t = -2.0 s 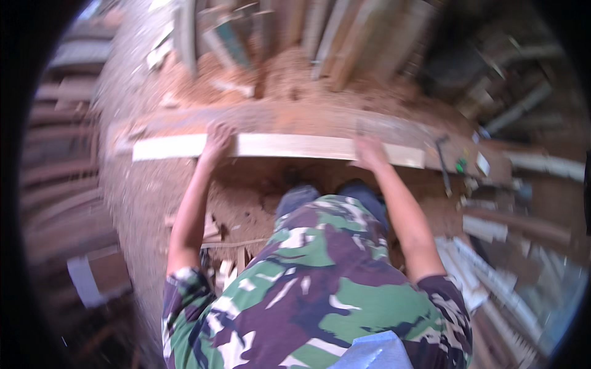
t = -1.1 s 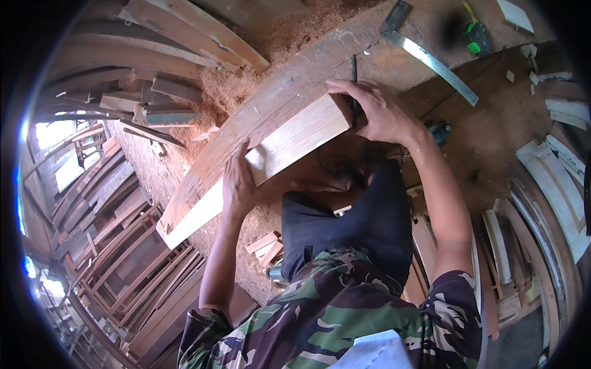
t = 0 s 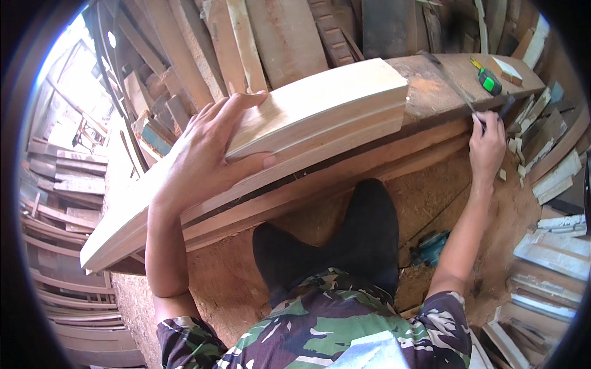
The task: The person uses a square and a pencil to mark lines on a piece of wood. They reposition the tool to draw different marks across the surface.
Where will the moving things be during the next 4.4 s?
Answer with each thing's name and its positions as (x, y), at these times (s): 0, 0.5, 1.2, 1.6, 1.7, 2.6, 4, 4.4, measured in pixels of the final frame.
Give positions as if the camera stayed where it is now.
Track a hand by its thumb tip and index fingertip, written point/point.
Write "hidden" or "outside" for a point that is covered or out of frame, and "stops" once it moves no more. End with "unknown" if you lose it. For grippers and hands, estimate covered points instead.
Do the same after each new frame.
metal try square with black handle: (451, 80) (396, 98) (335, 117) (332, 118) (332, 118) (339, 116) (344, 116) (346, 114)
black pencil: (503, 111) (426, 172) (427, 202) (435, 203) (434, 204) (405, 175) (441, 146) (438, 159)
left hand: (279, 159)/(261, 100) (330, 113)/(314, 51) (298, 115)/(277, 115) (279, 131)/(258, 122) (282, 128)/(260, 120) (299, 125)/(279, 118) (308, 123)/(287, 115) (312, 120)/(295, 113)
right hand: (479, 118)/(483, 116) (404, 188)/(407, 191) (432, 212)/(418, 173) (440, 215)/(437, 174) (436, 212)/(434, 173) (394, 178)/(407, 164) (428, 134)/(426, 115) (429, 156)/(434, 140)

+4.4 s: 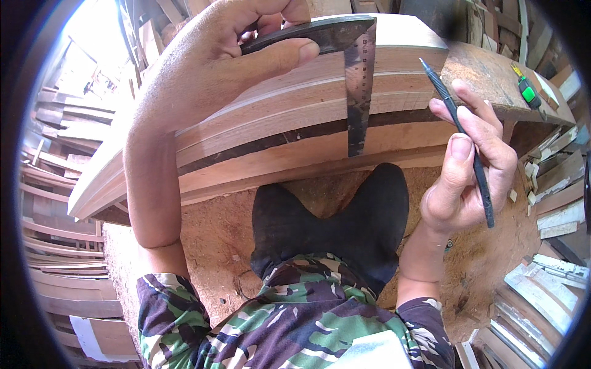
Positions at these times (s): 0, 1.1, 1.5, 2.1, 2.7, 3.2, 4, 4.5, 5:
metal try square with black handle: (359, 63) (360, 64) (369, 60) (404, 64) (402, 61) (405, 63) (407, 62) (410, 62) (416, 62)
black pencil: (466, 138) (463, 114) (503, 126) (496, 142) (462, 125) (423, 158) (450, 161) (510, 126) (497, 143)
left hand: (311, 53)/(290, 43) (311, 53)/(286, 42) (316, 44)/(291, 39) (360, 41)/(341, 31) (358, 47)/(334, 37) (376, 48)/(340, 29) (373, 48)/(347, 33) (378, 44)/(352, 27) (379, 39)/(353, 26)
right hand: (455, 132)/(466, 113) (418, 86)/(414, 71) (505, 133)/(503, 101) (491, 144)/(495, 117) (447, 125)/(454, 98) (406, 161)/(412, 136) (435, 144)/(431, 124) (507, 116)/(497, 86) (491, 139)/(489, 110)

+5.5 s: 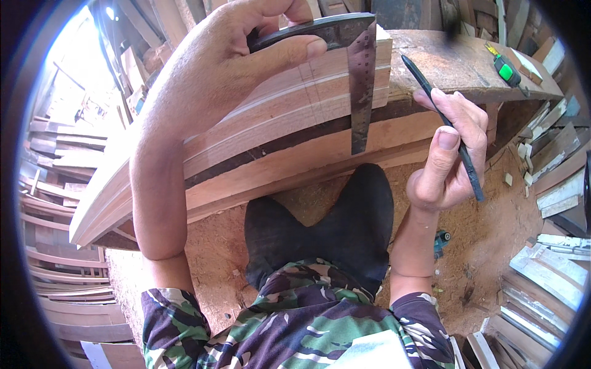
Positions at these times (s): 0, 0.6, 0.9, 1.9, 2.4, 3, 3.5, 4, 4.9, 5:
metal try square with black handle: (361, 59) (358, 60) (356, 60) (307, 93) (245, 237) (238, 239) (128, 260) (102, 241) (100, 248) (101, 248)
black pencil: (450, 125) (397, 137) (395, 159) (402, 45) hidden hidden hidden hidden hidden hidden
left hand: (317, 46)/(288, 41) (315, 46)/(285, 42) (322, 51)/(289, 40) (258, 129)/(220, 109) (236, 246)/(222, 234) (224, 246)/(219, 242) (117, 263)/(118, 260) (95, 245)/(96, 246) stops
right hand: (440, 122)/(438, 92) (380, 141)/(384, 113) (379, 162)/(384, 135) (391, 40)/(384, 34) (397, 72)/(376, 43) (388, 67)/(385, 51) (299, 90)/(303, 78) (300, 141)/(311, 127) (235, 113)/(239, 104) (232, 113)/(237, 104)

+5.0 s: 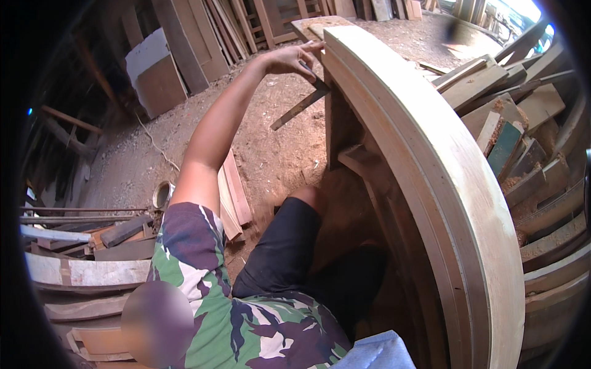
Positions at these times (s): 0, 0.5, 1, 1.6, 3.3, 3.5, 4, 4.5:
metal try square with black handle: (312, 96) (313, 91) (370, 55) (377, 92) (366, 91) (365, 91) (362, 90) (361, 87)
black pencil: hidden hidden outside outside (312, 223) (314, 212) (311, 168) (327, 127)
left hand: (315, 81)/(305, 78) (310, 84)/(306, 75) (356, 27)/(368, 26) (375, 63)/(382, 62) (361, 63)/(380, 55) (360, 62)/(380, 54) (359, 64)/(377, 56) (358, 68)/(375, 60)
right hand: (497, 339)/(502, 341) outside outside (282, 365)/outside (305, 222)/(340, 215) (297, 217)/(340, 205) (297, 171)/(339, 157) (334, 128)/(331, 108)

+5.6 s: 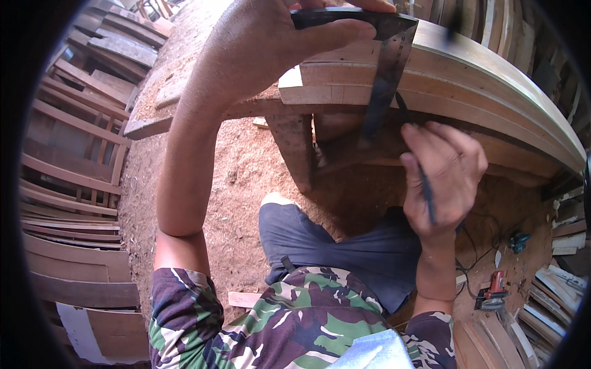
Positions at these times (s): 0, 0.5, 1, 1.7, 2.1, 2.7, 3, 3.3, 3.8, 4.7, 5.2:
metal try square with black handle: (392, 55) (392, 54) (428, 184) (392, 61) (390, 66) (404, 69) (408, 69) (410, 70) (409, 66) (404, 68) (415, 62)
black pencil: (417, 159) (497, 120) (452, 184) (517, 93) (509, 89) (515, 77) (520, 78) (521, 78) (522, 82) (545, 137) (415, 134)
left hand: (358, 27)/(377, 3) (363, 29)/(372, 12) (429, 219)/(440, 183) (428, 38)/(415, 34) (431, 43)/(430, 33) (446, 49)/(462, 33) (446, 49)/(459, 30) (456, 52)/(472, 38) (455, 47)/(467, 36) (441, 42)/(455, 28) (443, 50)/(461, 37)
right hand: (403, 150)/(407, 127) (469, 102)/(479, 74) (394, 202)/(441, 188) (485, 61)/(485, 45) (478, 58)/(479, 44) (495, 63)/(494, 47) (502, 66)/(499, 49) (505, 67)/(502, 50) (504, 66)/(502, 48) (527, 110)/(534, 94) (403, 116)/(412, 112)

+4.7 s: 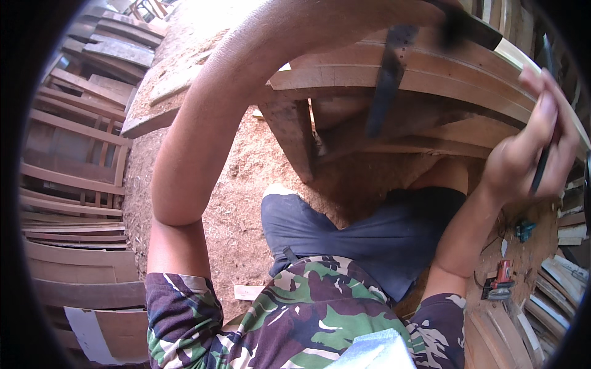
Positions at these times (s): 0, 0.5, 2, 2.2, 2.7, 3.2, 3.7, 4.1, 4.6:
metal try square with black handle: (399, 44) (410, 38) (404, 44) (404, 45) (372, 37) (363, 35) (357, 30) (372, 31) (355, 37)
black pencil: (551, 115) (414, 110) (400, 138) (389, 156) (502, 57) (488, 48) (368, 123) (365, 110) (350, 153)
left hand: (434, 16)/(449, 4) (437, 24)/(456, 12) (437, 20)/(458, 12) (442, 17)/(469, 14) (402, 10)/(435, 0) (393, 3)/outside (385, 10)/outside (390, 6)/outside (384, 0)/outside
right hand: (531, 86)/(537, 70) (401, 93)/(408, 87) (384, 120)/(392, 108) (380, 146)/(384, 132) (472, 36)/(477, 12) (453, 31)/(451, 3) (362, 118)/(341, 89) (343, 106)/(334, 79) (338, 143)/(332, 120)

